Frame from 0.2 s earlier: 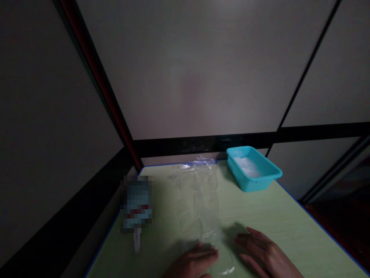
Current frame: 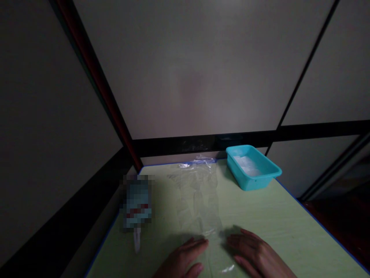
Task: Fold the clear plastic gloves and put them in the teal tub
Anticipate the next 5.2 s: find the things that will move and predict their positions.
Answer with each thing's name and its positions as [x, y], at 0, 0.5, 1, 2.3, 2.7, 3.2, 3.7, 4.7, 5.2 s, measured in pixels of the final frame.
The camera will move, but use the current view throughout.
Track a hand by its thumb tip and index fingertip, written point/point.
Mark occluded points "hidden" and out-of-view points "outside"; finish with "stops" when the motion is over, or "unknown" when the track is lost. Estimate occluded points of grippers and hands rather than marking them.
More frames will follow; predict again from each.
clear plastic glove: [212, 251] [211, 249] [209, 244] [204, 252] [205, 253] [202, 223] [199, 211] [200, 216] [198, 218]
left hand: [202, 269]/[212, 244] [201, 218]/[209, 223] [198, 215]/[207, 220] [194, 221]/[205, 227] [193, 218]/[205, 227] [196, 227]/[207, 227] [191, 216]/[200, 219] [186, 217]/[178, 192] [189, 249]/[192, 220]
right hand: [235, 261]/[226, 252] [221, 212]/[228, 235] [215, 216]/[224, 234] outside [234, 252]/[225, 257] [224, 213]/[217, 212] [218, 218]/[219, 223] [219, 217]/[214, 206] [214, 260]/[205, 218]

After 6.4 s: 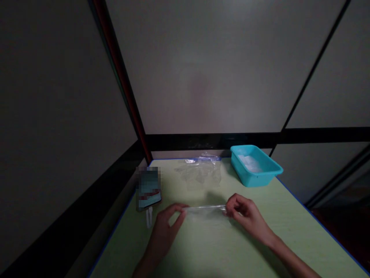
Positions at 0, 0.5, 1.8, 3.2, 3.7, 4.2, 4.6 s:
clear plastic glove: [205, 210] [208, 220] [208, 221] [202, 205] [202, 205] [198, 207] [203, 205]
left hand: [184, 211]/[186, 215] [205, 188]/[206, 191] [187, 229]/[192, 212] [183, 210]/[180, 207] [182, 208]/[177, 206] [190, 210]/[189, 202] [214, 214]/[202, 195]
right hand: [228, 210]/[230, 213] [233, 225]/[239, 226] [236, 226]/[236, 226] [216, 197]/[217, 201] [218, 193]/[215, 193] [208, 208]/[202, 192] [207, 208]/[201, 193]

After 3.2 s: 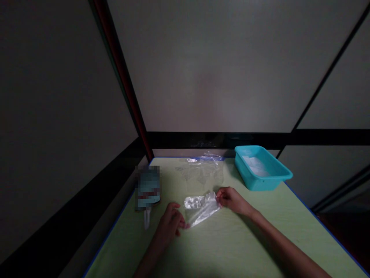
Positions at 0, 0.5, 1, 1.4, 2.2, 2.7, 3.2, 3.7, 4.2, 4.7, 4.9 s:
clear plastic glove: [202, 208] [202, 208] [198, 209] [204, 207] [202, 211] [208, 218] [206, 216] [202, 204] [199, 206] [196, 206] [202, 209]
left hand: [182, 213]/[179, 208] [181, 211]/[177, 207] [189, 213]/[189, 204] [215, 218]/[203, 197] [187, 221]/[185, 197] [202, 241]/[209, 215] [200, 245]/[203, 213] [195, 212]/[182, 191] [194, 211]/[179, 190] [190, 213]/[186, 196] [201, 218]/[199, 199]
right hand: [218, 200]/[219, 204] [220, 196]/[217, 196] [209, 211]/[203, 194] [208, 211]/[202, 195] [218, 204]/[209, 194] [229, 228]/[221, 228] [220, 223]/[216, 224] [207, 195]/[205, 195] [206, 206]/[199, 196] [202, 217]/[194, 199] [204, 217]/[196, 198]

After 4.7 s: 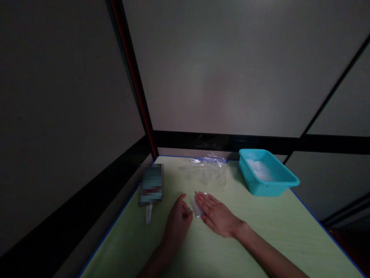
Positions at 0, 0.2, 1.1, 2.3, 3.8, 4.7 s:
clear plastic glove: [197, 206] [202, 210] [203, 212] [205, 203] [261, 169] [259, 167]
left hand: [190, 213]/[188, 196] [202, 219]/[200, 200] [207, 223]/[202, 203] [201, 215]/[205, 208] [220, 206]/[220, 211] [220, 206]/[220, 213]
right hand: [203, 218]/[195, 199] [205, 218]/[197, 198] [204, 221]/[198, 200] [211, 204]/[208, 206] [274, 172]/[264, 171] [259, 146]/[255, 146]

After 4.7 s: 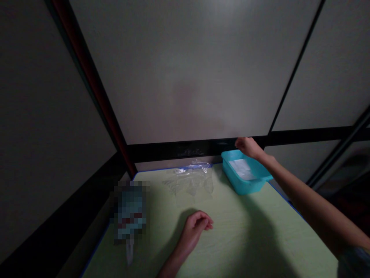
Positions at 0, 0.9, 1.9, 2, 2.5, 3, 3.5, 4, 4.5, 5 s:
clear plastic glove: [192, 180] [189, 179] [206, 220] [206, 226] [199, 241] [197, 241] [209, 240] [209, 245] [203, 244] [200, 249]
left hand: [211, 217]/[212, 224] [211, 219]/[211, 224] [186, 204]/[200, 205] [182, 203]/[199, 203] [187, 201]/[198, 196] [182, 200]/[177, 186] [207, 234]/[216, 236] [206, 236]/[208, 220] [198, 225]/[190, 208] [189, 219]/[189, 204]
right hand: [238, 148]/[234, 148] [198, 175]/[198, 171] [192, 277]/[177, 277] outside [212, 230]/[211, 236] [212, 233]/[203, 235] [211, 235]/[200, 231] [212, 230]/[199, 222] [211, 230]/[200, 223] [212, 235]/[200, 231]

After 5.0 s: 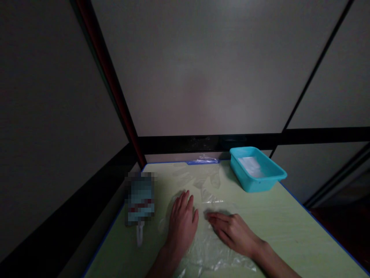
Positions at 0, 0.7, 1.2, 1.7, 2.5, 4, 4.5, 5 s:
clear plastic glove: [205, 239] [204, 245] [205, 247] [205, 247] [206, 241] [208, 234] [203, 236] [205, 236]
left hand: [195, 210]/[196, 197] [194, 209]/[197, 195] [197, 211]/[199, 206] [196, 212]/[199, 206] [188, 201]/[192, 197] [202, 242]/[200, 217] [201, 260]/[197, 229] [192, 271]/[190, 236]
right hand: [217, 228]/[205, 223] [210, 244]/[199, 226] [210, 244]/[199, 226] [211, 243]/[200, 225] [217, 222]/[209, 212] [216, 228]/[209, 205] [207, 244]/[210, 216] [232, 245]/[231, 215]

